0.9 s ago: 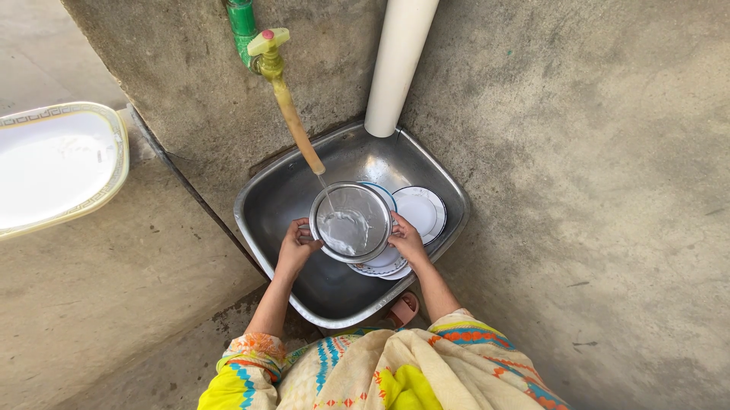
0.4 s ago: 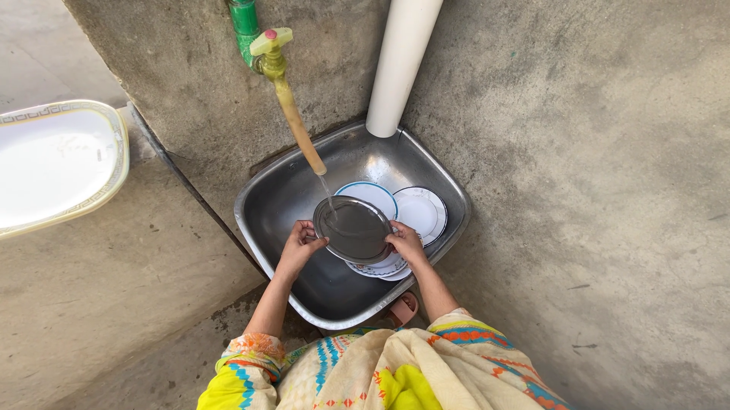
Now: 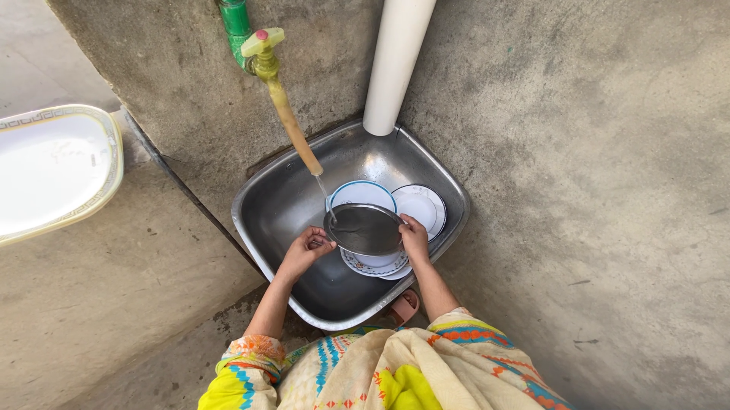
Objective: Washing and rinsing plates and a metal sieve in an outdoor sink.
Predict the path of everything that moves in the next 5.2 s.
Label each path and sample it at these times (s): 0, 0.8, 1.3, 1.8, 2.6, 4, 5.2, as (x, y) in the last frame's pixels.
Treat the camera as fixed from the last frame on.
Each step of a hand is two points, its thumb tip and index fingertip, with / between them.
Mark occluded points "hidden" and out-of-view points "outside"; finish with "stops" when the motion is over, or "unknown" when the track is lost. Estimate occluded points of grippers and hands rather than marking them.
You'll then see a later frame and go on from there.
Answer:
round stainless steel plate: (365, 229) (369, 216) (354, 220) (352, 224) (357, 226) (344, 222) (350, 217)
left hand: (334, 245)/(327, 235) (339, 249)/(329, 223) (329, 237)/(316, 213) (327, 234)/(315, 214) (327, 243)/(314, 234) (312, 234)/(306, 219) (317, 239)/(310, 222)
right hand: (400, 226)/(399, 214) (404, 224)/(409, 204) (390, 236)/(391, 218) (388, 237)/(390, 217) (392, 226)/(389, 212) (380, 236)/(386, 215) (385, 232)/(392, 207)

